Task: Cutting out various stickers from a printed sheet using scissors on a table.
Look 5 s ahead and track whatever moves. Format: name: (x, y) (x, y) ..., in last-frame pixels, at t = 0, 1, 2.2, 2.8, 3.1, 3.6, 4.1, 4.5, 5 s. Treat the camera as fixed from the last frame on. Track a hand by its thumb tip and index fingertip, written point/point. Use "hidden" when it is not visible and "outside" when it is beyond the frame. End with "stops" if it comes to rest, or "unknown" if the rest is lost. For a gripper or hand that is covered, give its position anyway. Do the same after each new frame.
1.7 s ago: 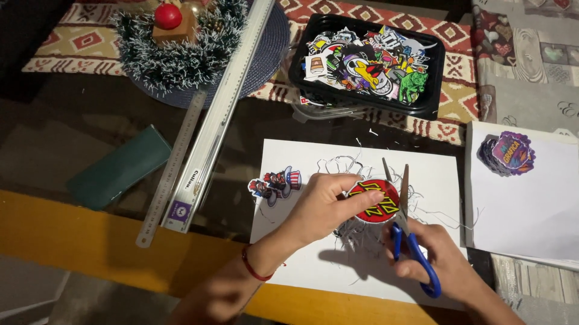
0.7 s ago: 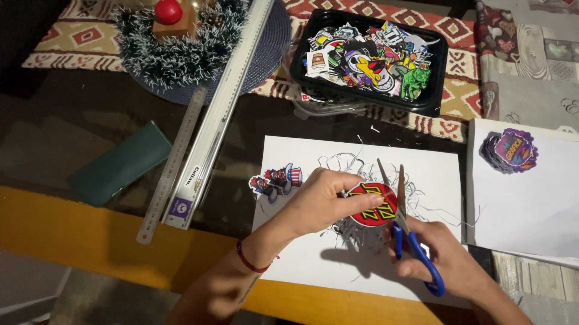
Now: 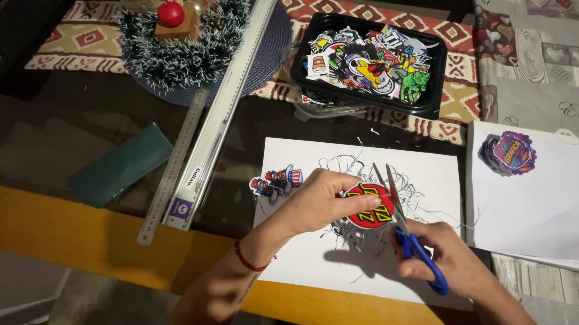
blue-handled scissors: (402, 224) (405, 213) (404, 213) (405, 214) (405, 214) (403, 213) (399, 215) stops
round red Santa Cruz sticker: (369, 206) (381, 191) (376, 186) (379, 197) (378, 195) (373, 191) (368, 188) (371, 199) (370, 198)
left hand: (378, 202)/(350, 212) (380, 192)/(349, 211) (376, 186)/(372, 197) (379, 192)/(349, 208) (377, 190)/(348, 207) (374, 189)/(365, 200) (371, 183)/(374, 191) (376, 190)/(359, 207) (374, 191)/(363, 204)
right hand: (397, 269)/(399, 258) (391, 258)/(385, 238) (390, 256)/(392, 247) (396, 262)/(386, 241) (393, 261)/(387, 244) (391, 258)/(395, 248) (388, 259)/(394, 252) (393, 264)/(383, 245) (389, 262)/(392, 252)

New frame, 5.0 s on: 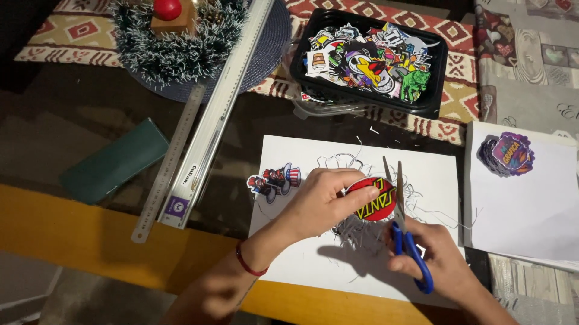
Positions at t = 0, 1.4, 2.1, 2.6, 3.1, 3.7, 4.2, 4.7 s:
round red Santa Cruz sticker: (371, 199) (390, 212) (368, 189) (368, 190) (366, 188) (366, 187) (376, 189) (383, 189)
left hand: (375, 191)/(363, 205) (390, 204)/(380, 218) (376, 186)/(378, 188) (376, 187)/(366, 197) (376, 187)/(372, 192) (376, 186)/(372, 192) (381, 184)/(369, 204) (379, 183)/(360, 204)
right hand: (389, 263)/(392, 252) (406, 265)/(384, 246) (394, 267)/(390, 255) (393, 269)/(381, 254) (391, 271)/(386, 255) (388, 272)/(386, 258) (403, 260)/(388, 253) (407, 256)/(386, 244)

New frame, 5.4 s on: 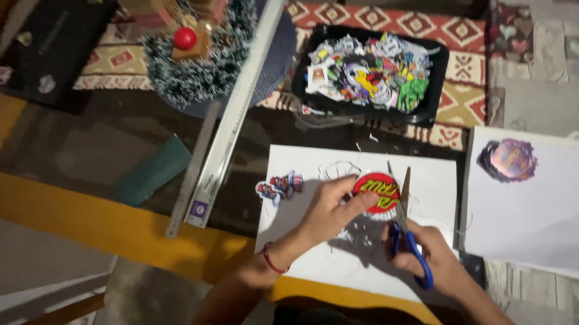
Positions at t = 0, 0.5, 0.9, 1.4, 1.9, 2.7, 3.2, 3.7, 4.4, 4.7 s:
round red Santa Cruz sticker: (376, 193) (379, 193) (378, 195) (376, 195) (379, 195) (375, 193) (375, 196) (379, 198) (369, 190) (366, 187)
left hand: (373, 198)/(375, 204) (384, 194)/(387, 195) (384, 195)/(376, 204) (383, 194)/(379, 204) (385, 193)/(376, 201) (382, 193)/(382, 199) (382, 196)/(362, 213) (385, 198)/(386, 204) (378, 191)/(384, 190) (375, 185)/(381, 185)

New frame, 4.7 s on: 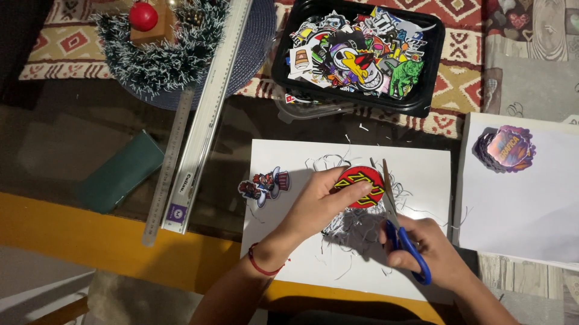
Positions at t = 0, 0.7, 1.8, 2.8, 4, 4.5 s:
blue-handled scissors: (392, 216) (393, 215) (391, 216) (398, 214) stops
round red Santa Cruz sticker: (359, 187) (368, 196) (365, 201) (372, 193) (379, 191) (373, 188)
left hand: (369, 186)/(376, 184) (376, 194)/(379, 199) (375, 198)/(358, 215) (377, 202)/(374, 204) (375, 191)/(349, 211) (370, 187)/(351, 209)

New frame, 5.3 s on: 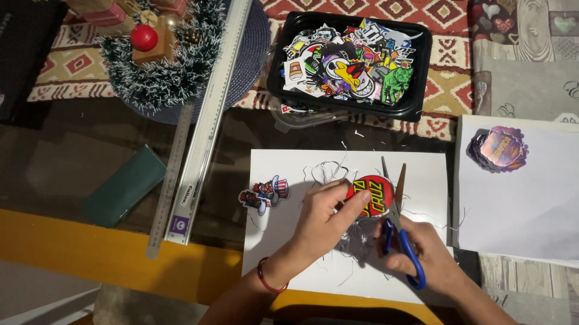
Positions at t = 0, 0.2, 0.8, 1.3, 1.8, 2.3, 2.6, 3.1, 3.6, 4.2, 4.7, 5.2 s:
blue-handled scissors: (394, 216) (395, 215) (393, 216) (392, 216) (392, 219) (391, 219) (389, 219) (384, 222) (388, 219) (385, 220) (382, 222) (394, 212)
round red Santa Cruz sticker: (370, 196) (373, 196) (367, 194) (364, 192) (369, 200) (365, 199) (361, 196) (358, 196) (364, 202) (358, 201) (352, 201) (350, 200)
left hand: (367, 195)/(344, 215) (368, 196)/(345, 214) (365, 193)/(342, 214) (361, 190)/(347, 211) (366, 193)/(344, 212) (364, 193)/(344, 212) (361, 191)/(343, 210) (359, 189)/(344, 208) (366, 194)/(356, 211) (361, 195)/(351, 210) (357, 195)/(344, 214) (356, 194)/(343, 208)
right hand: (388, 264)/(375, 241) (389, 262)/(377, 242) (387, 260)/(379, 245) (382, 259)/(379, 249) (387, 264)/(372, 242) (383, 265)/(377, 251) (382, 263)/(379, 252) (378, 266)/(373, 252) (383, 265)/(372, 249) (381, 266)/(378, 256) (375, 263)/(378, 254) (385, 251)/(380, 247)

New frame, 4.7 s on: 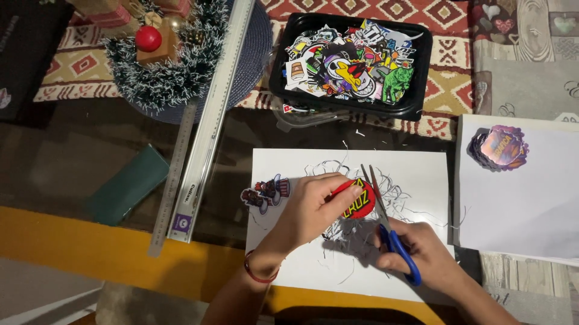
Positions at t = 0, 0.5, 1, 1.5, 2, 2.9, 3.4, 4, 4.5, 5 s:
blue-handled scissors: (383, 220) (395, 211) (409, 209) (405, 211) (400, 217) (395, 216) (391, 217) (392, 218) (390, 217) (386, 218)
round red Santa Cruz sticker: (353, 199) (351, 197) (370, 86) (385, 84) (382, 90) stops
left hand: (358, 193)/(345, 212) (357, 191)/(344, 206) (368, 75)/(372, 74) (381, 74)/(383, 67) (309, 160)/(307, 166) (280, 203)/(253, 187) (272, 196)/(258, 182) (275, 197)/(267, 182) (274, 198)/(273, 184) (273, 195)/(277, 186)
right hand: (376, 260)/(379, 252) (386, 249)/(381, 245) (395, 241)/(387, 236) (392, 244)/(388, 239) (387, 250)/(382, 240) (385, 248)/(377, 241) (382, 251)/(375, 244) (382, 251)/(375, 245) (379, 253)/(373, 245) (375, 254)/(369, 246)

